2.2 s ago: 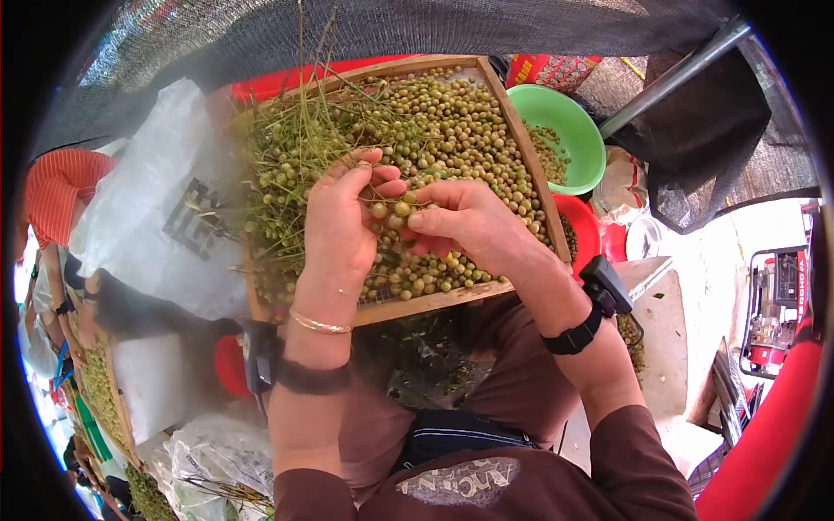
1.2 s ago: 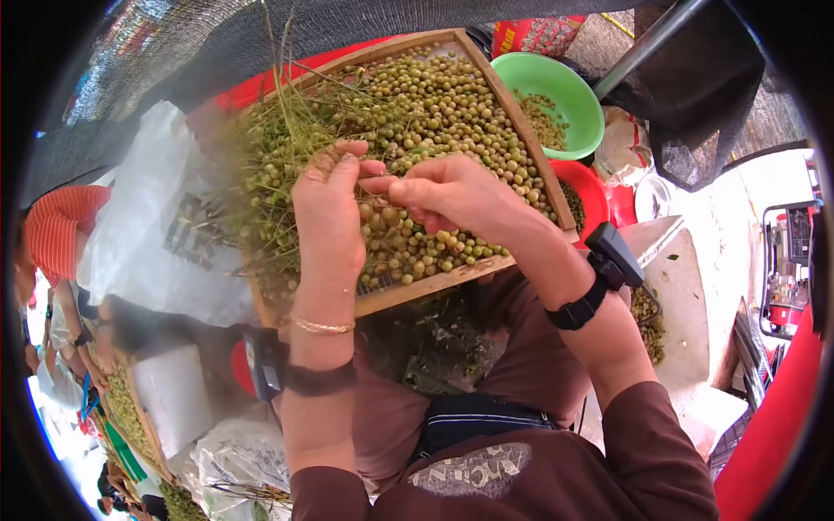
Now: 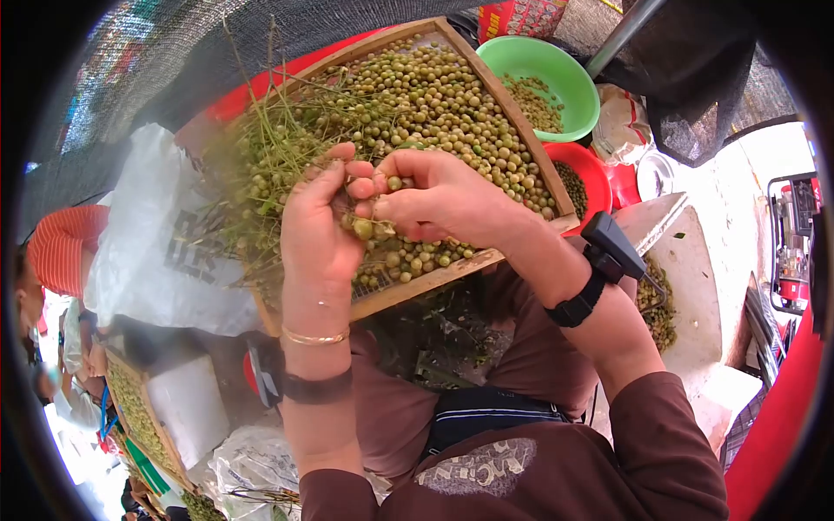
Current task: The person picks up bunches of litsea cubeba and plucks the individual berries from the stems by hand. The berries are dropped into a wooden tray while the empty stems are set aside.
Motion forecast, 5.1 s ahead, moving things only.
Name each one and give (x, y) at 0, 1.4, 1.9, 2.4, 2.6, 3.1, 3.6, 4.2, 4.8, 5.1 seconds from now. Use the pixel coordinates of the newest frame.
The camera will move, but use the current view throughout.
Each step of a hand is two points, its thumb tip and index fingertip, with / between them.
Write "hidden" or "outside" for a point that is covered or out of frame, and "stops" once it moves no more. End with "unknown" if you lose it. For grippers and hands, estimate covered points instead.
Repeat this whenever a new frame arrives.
thin green litsea stem bundle with few berries: (308, 159) (302, 155) (316, 170) (285, 184) (282, 179) (284, 172) (284, 172) (295, 176) (301, 162) (296, 168)
left hand: (332, 160)/(346, 146) (333, 158)/(341, 143) (340, 169)/(349, 156) (314, 173)/(320, 158) (309, 173)/(313, 157) (305, 172)/(309, 153) (303, 170)/(307, 152) (314, 167)/(319, 149) (343, 166)/(342, 147) (324, 172)/(323, 153)
right hand: (380, 203)/(385, 203) (389, 188)/(383, 195) (396, 196)/(398, 191) (402, 215)/(394, 211) (361, 225)/(368, 213) (376, 206)/(383, 213) (375, 198)/(386, 217) (381, 211)/(386, 219) (370, 209)/(382, 200) (367, 220)/(377, 203)

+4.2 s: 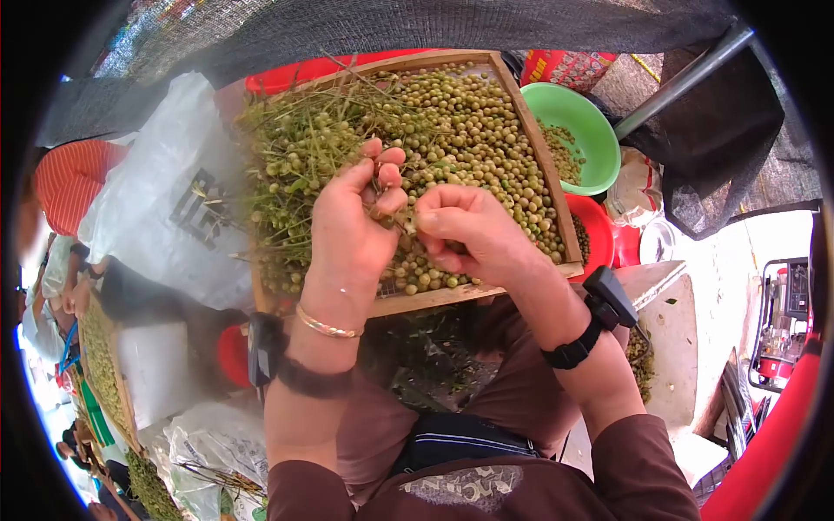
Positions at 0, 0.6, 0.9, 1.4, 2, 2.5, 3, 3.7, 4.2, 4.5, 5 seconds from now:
thin green litsea stem bundle with few berries: (343, 163) (355, 151) (346, 156) (304, 135) (341, 147) (319, 200) (317, 253) (233, 211) (183, 246) (175, 493) (248, 498)
left hand: (364, 160)/(373, 144) (394, 166)/(397, 148) (373, 167)/(376, 149) (325, 145)/(326, 127) (352, 152)/(365, 136) (340, 206)/(353, 193) (339, 267)/(349, 253) (254, 244)/(266, 229) (197, 271)/(210, 244) (168, 483)/(159, 468) (268, 498)/(264, 494)
right hand: (426, 217)/(426, 226) (411, 214)/(421, 208) (406, 223)/(417, 210) (479, 144)/(483, 112) (416, 230)/(405, 225) (394, 285)/(404, 286) (432, 219)/(429, 226) (491, 130)/(495, 133) (445, 117)/(450, 116) (398, 128)/(399, 117) (451, 78)/(443, 77)

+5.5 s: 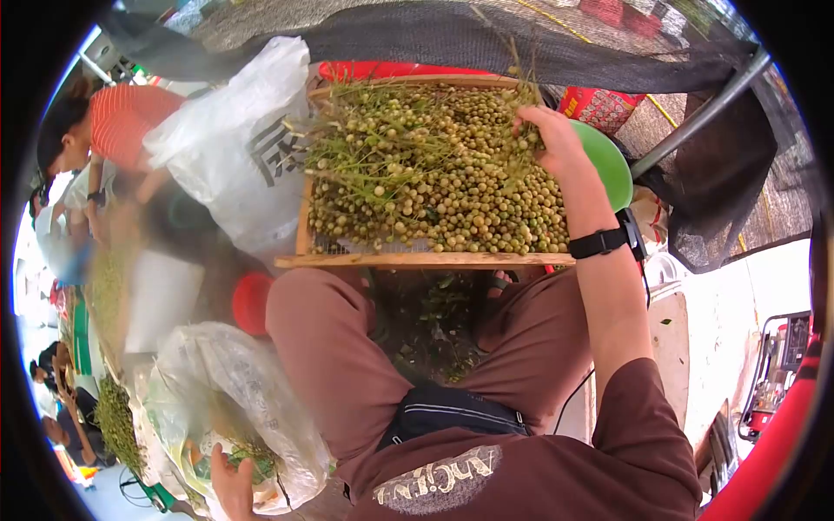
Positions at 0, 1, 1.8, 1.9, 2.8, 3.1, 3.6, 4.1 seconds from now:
berry-laden litsea bunch with woody stems: (524, 128) (458, 149) (441, 137) (438, 137) (452, 148) (426, 138) (421, 140) (434, 140)
left hand: (241, 464)/(217, 445) (464, 118)/(477, 130) (459, 113)/(457, 127) (454, 113)/(455, 126) (453, 114)/(459, 127) (421, 97)/(431, 107) (401, 97)/(413, 100) (422, 101)/(433, 106)
right hand: (521, 110)/(519, 115) (480, 108)/(470, 100) (480, 136)/(478, 124) (487, 132)/(486, 121) (500, 130)/(488, 129) (486, 148)/(474, 150) (492, 141)/(483, 142) (479, 151)/(476, 142)

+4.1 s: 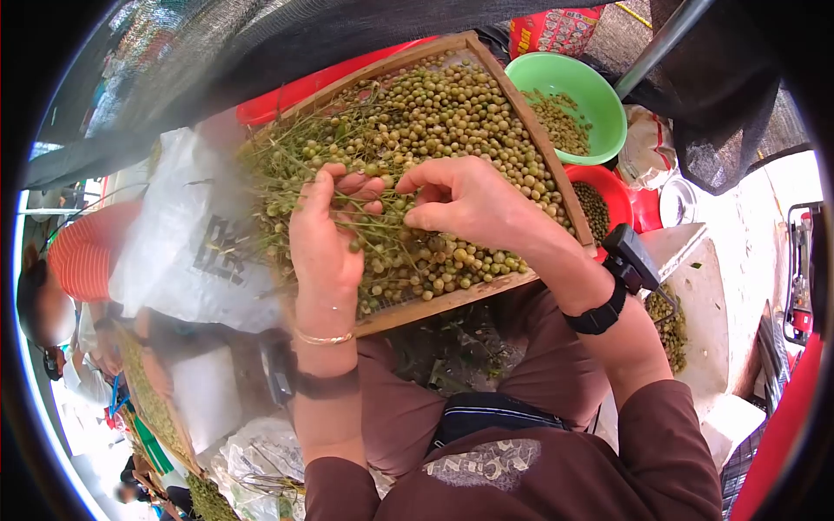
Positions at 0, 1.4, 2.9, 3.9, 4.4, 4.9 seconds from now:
left hand: (319, 176)/(338, 170) (345, 178)/(366, 181) (331, 175)/(353, 168) (353, 180)/(375, 167) (352, 186)/(359, 177) (338, 185)/(354, 174)
right hand: (419, 215)/(412, 195) (418, 248)/(412, 244) (414, 231)/(413, 240) (412, 225)/(381, 223) (402, 196)/(396, 191) (395, 250)/(388, 245)

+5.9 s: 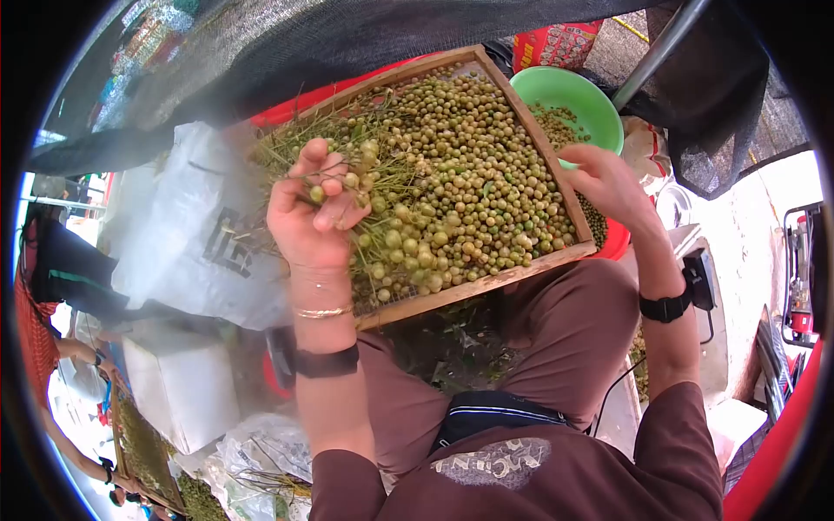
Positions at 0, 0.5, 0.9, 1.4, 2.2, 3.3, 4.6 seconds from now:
berry-laden litsea bunch with woody stems: (352, 211) (375, 199) (403, 204) (394, 212) (383, 212) (383, 212) (383, 203)
left hand: (295, 174)/(316, 154) (339, 157)/(356, 153) (391, 168)/(406, 163) (387, 172)/(405, 175) (376, 170)/(394, 175) (374, 171)/(391, 175) (403, 177)/(409, 172)
right hand: (578, 173)/(570, 153) (411, 170)/(388, 150) (439, 159)/(434, 173) (442, 159)/(442, 173) (428, 171)/(425, 180) (440, 161)/(445, 169) (430, 169)/(418, 161)

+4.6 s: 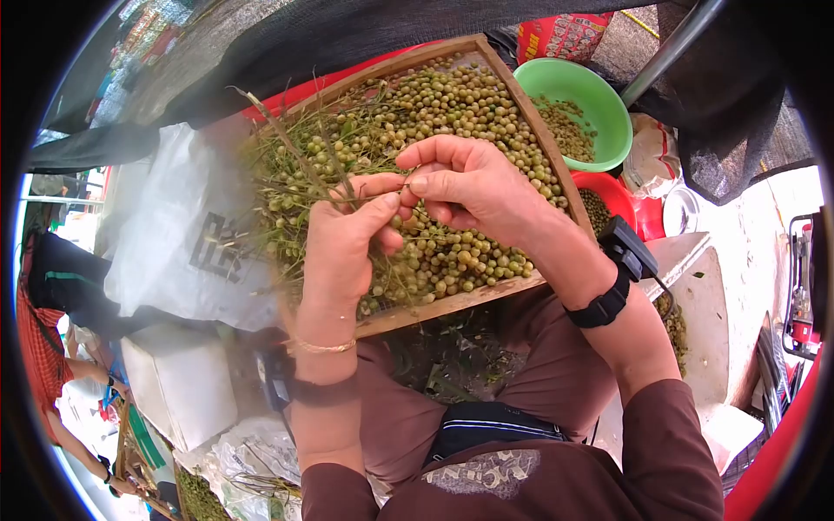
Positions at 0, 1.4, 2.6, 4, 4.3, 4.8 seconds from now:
berry-laden litsea bunch with woody stems: (365, 219) (358, 220) (373, 219) (412, 217) (359, 218) (369, 220)
left hand: (387, 190)/(395, 182) (327, 173)/(339, 168) (389, 181)/(391, 183) (422, 204)/(421, 207) (340, 169)/(350, 175) (331, 173)/(346, 172)
right hand: (417, 181)/(405, 170) (410, 185)/(400, 187) (412, 196)/(418, 192) (418, 183)/(417, 183) (436, 137)/(442, 113) (407, 196)/(399, 195)

